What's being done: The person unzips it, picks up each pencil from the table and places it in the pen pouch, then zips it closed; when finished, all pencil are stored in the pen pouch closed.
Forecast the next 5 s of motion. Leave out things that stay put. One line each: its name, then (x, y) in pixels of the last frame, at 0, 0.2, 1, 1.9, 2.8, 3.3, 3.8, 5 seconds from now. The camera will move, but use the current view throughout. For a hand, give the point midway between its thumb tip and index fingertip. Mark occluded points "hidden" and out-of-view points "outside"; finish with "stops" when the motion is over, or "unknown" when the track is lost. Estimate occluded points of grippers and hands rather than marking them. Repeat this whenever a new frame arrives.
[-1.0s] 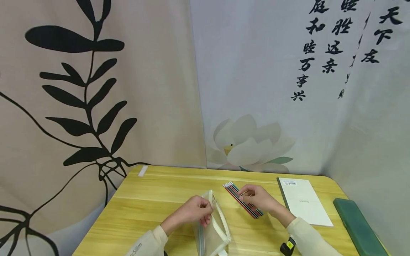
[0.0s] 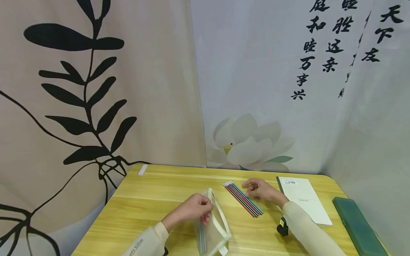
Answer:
teal striped pencil: (247, 197) (247, 197) (249, 197) (251, 198) (245, 206) (227, 222) (221, 223) hidden
right hand: (240, 190) (240, 192) (241, 192) (243, 194) (234, 197) (218, 212) (212, 208) (213, 211)

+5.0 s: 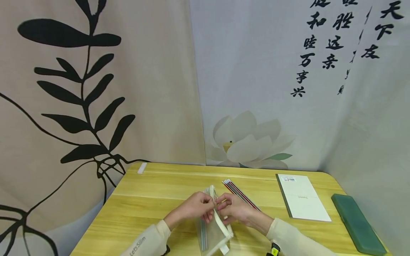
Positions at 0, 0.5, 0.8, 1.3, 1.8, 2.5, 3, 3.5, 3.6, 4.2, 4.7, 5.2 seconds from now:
black striped pencil: (245, 196) (245, 196) (245, 196) (245, 196) (245, 196) (247, 196) (249, 195) (250, 194) (250, 194) (250, 194) (246, 191) (232, 205)
right hand: (213, 209) (230, 190) (238, 188) (240, 189) (239, 189) (237, 189) (239, 188) (240, 188) (240, 188) (240, 188) (238, 185) (222, 197)

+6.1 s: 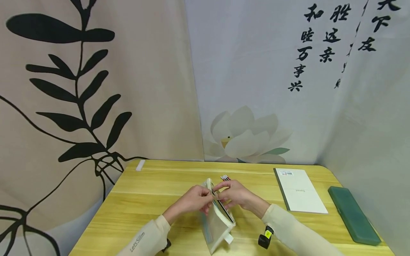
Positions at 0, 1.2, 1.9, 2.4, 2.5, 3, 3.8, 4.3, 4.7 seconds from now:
red striped pencil: (242, 191) (242, 191) (242, 191) (243, 190) (244, 190) (245, 190) (244, 189) (240, 185) (231, 192)
right hand: (210, 194) (228, 181) (235, 185) (235, 185) (236, 185) (236, 186) (236, 185) (232, 180) (225, 184)

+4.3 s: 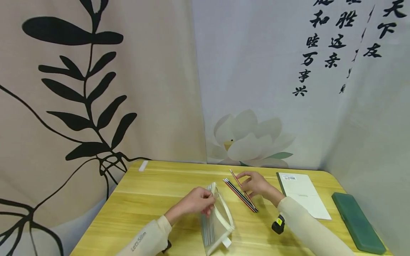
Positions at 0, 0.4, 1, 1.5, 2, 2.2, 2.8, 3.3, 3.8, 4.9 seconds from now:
red striped pencil: (243, 188) (234, 194) (233, 212) (230, 213) hidden hidden hidden hidden hidden hidden
right hand: (234, 183) (228, 187) (223, 204) (220, 202) (217, 201) (217, 201) (232, 184) (238, 186) (238, 189) (238, 190)

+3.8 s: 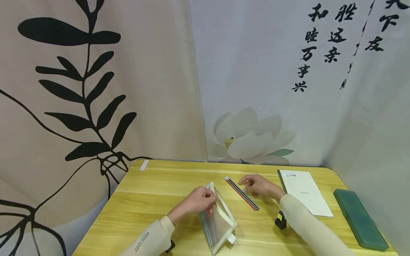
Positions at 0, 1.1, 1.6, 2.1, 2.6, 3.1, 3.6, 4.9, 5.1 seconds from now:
black striped pencil: (243, 193) (245, 193) (248, 194) (249, 194) (249, 194) (249, 193) (248, 192) (228, 213) (226, 215)
right hand: (238, 187) (238, 188) (239, 188) (240, 190) (240, 191) (241, 190) (239, 187) (215, 201) (213, 200)

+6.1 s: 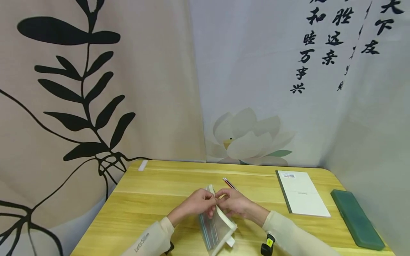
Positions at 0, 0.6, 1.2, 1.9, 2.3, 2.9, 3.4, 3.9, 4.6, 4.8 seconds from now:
black striped pencil: (241, 194) (241, 194) (241, 194) (241, 194) (243, 193) (243, 192) (244, 193) (244, 192) (240, 191) (232, 196)
right hand: (212, 202) (227, 187) (236, 185) (236, 189) (237, 189) (238, 189) (238, 190) (237, 190) (231, 185) (224, 189)

